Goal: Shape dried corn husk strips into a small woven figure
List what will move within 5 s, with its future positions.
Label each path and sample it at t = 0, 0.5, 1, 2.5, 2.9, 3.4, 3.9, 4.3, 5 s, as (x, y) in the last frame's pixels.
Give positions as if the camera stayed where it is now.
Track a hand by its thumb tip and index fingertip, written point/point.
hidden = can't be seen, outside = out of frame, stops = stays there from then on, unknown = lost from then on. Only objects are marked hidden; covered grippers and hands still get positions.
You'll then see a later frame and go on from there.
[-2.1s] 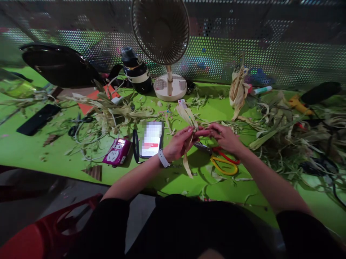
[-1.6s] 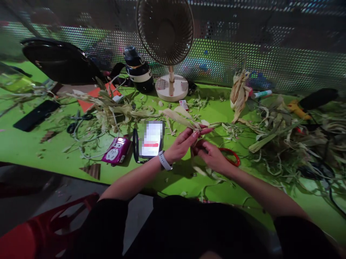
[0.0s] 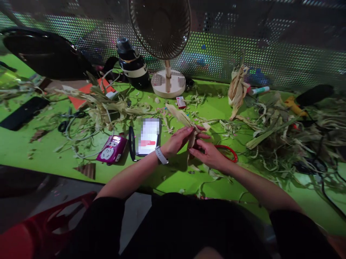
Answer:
woven bunch of corn husk strips: (194, 129) (196, 130) (201, 128) (199, 131) (199, 131) (199, 129) (192, 127) (191, 130) (196, 125)
left hand: (195, 128)/(205, 128) (196, 127)/(201, 125) (193, 128)/(189, 135) (198, 135)/(197, 138) (199, 134)/(198, 136) (199, 131)/(196, 133) (191, 127)/(189, 130) (191, 128)/(187, 135) (196, 129)/(196, 131)
right hand: (189, 151)/(190, 152) (198, 136)/(196, 134) (199, 133)/(201, 137) (204, 134)/(200, 124) (205, 135)/(200, 131) (204, 138)/(200, 135) (197, 153)/(192, 139) (210, 131)/(209, 127) (223, 119)/(220, 119)

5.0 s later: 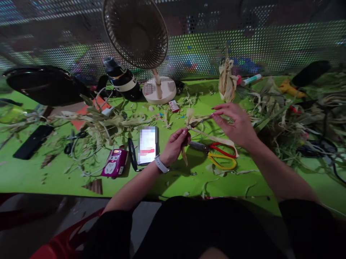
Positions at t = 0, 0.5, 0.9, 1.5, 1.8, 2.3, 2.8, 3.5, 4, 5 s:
woven bunch of corn husk strips: (188, 127) (193, 129) (194, 131) (195, 136) (192, 135) (196, 138) (200, 143) (203, 147) (183, 129) (188, 132)
left hand: (189, 131)/(191, 133) (196, 136)/(199, 136) (195, 135)/(198, 134) (197, 139)/(195, 146) (197, 145)/(194, 142) (200, 144)/(199, 143) (203, 148)/(202, 147) (203, 149)/(203, 149) (184, 127)/(185, 129) (189, 135)/(190, 132)
right hand: (213, 117)/(211, 117) (198, 132)/(197, 133) (199, 132)/(197, 134) (201, 135)/(200, 134) (192, 139)/(193, 141) (194, 132)/(195, 132) (195, 131)/(194, 134) (198, 124)/(200, 127) (206, 126)/(204, 126) (198, 142)/(206, 151)

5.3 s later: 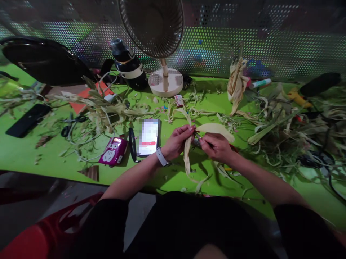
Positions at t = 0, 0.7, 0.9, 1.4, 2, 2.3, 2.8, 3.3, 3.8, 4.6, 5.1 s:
woven bunch of corn husk strips: (194, 130) (196, 130) (196, 131) (199, 137) (199, 140) (199, 139) (202, 138) (204, 141) (196, 130) stops
left hand: (197, 129)/(194, 132) (198, 132)/(199, 129) (195, 129)/(200, 131) (200, 134)/(197, 141) (200, 137)/(198, 142) (201, 136)/(198, 141) (201, 132)/(204, 142) (206, 139)/(198, 150) (198, 127)/(198, 132) (197, 127)/(204, 130) (198, 130)/(199, 134)
right hand: (200, 141)/(208, 149) (203, 137)/(207, 142) (210, 122)/(212, 135) (210, 121)/(212, 133) (213, 118)/(217, 130) (213, 116)/(218, 128) (205, 122)/(208, 135) (206, 121)/(209, 134) (196, 134)/(195, 143) (198, 136)/(194, 135) (204, 128)/(204, 137)

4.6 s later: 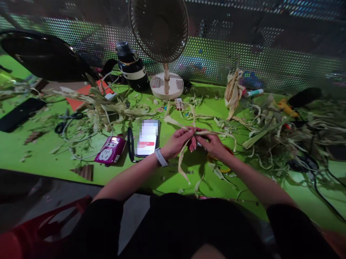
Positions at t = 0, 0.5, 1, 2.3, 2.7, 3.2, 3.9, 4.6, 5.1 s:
woven bunch of corn husk strips: (195, 132) (196, 133) (195, 136) (192, 130) (192, 127) (195, 134) (195, 139) (194, 130) (192, 126)
left hand: (197, 129)/(203, 132) (198, 132)/(198, 136) (199, 135)/(196, 141) (195, 129)/(193, 130) (193, 126)/(193, 126) (198, 137)/(197, 137) (199, 144)/(197, 145) (197, 132)/(196, 130) (194, 129)/(193, 127)
right hand: (197, 137)/(193, 137) (203, 130)/(202, 139) (203, 129)/(207, 139) (186, 148)/(190, 152) (189, 145)/(190, 150) (201, 137)/(202, 140) (201, 131)/(199, 135) (186, 145)/(189, 150) (193, 141)/(196, 147)

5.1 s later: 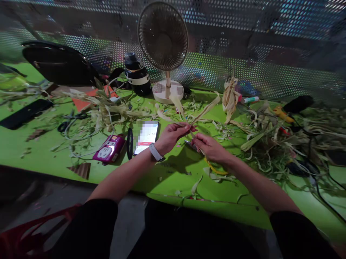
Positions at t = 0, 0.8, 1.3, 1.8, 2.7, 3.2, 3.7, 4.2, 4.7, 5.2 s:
woven bunch of corn husk strips: (190, 126) (193, 129) (195, 134) (195, 133) (198, 139) (193, 129) (192, 126) (189, 129) (188, 129) (190, 133)
left hand: (192, 128)/(191, 127) (194, 130)/(194, 132) (196, 136)/(195, 142) (196, 133)/(197, 135) (200, 142)/(199, 140) (194, 134)/(194, 124) (191, 128)/(192, 126) (191, 126)/(190, 132) (190, 129)/(188, 136) (192, 130)/(191, 136)
right hand: (191, 140)/(195, 146) (196, 139)/(198, 142) (196, 137)/(197, 143) (205, 124)/(202, 132) (203, 127)/(202, 134) (210, 121)/(208, 125) (188, 142)/(186, 144) (193, 140)/(189, 137) (194, 141)/(192, 139) (193, 141)/(190, 143)

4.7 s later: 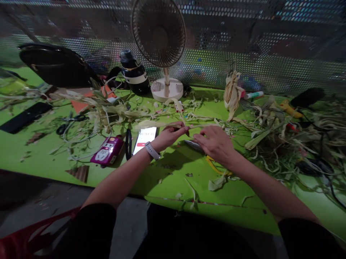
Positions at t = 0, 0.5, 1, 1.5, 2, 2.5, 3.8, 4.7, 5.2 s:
woven bunch of corn husk strips: (188, 128) (190, 133) (191, 128) (191, 130) (187, 129) (192, 131) (198, 135) (191, 136) (197, 136)
left hand: (190, 128)/(188, 135) (191, 129)/(191, 135) (191, 129)/(192, 133) (194, 129)/(190, 134) (190, 126)/(187, 130) (195, 135)/(190, 134) (201, 143)/(199, 143) (191, 140)/(188, 143) (196, 139)/(199, 131)
right hand: (194, 141)/(193, 139) (193, 141)/(190, 142) (194, 142)/(192, 141) (193, 138)/(195, 138) (194, 144)/(195, 145) (199, 131)/(200, 133) (200, 132)/(198, 132) (199, 139)/(199, 139) (202, 133)/(200, 132)

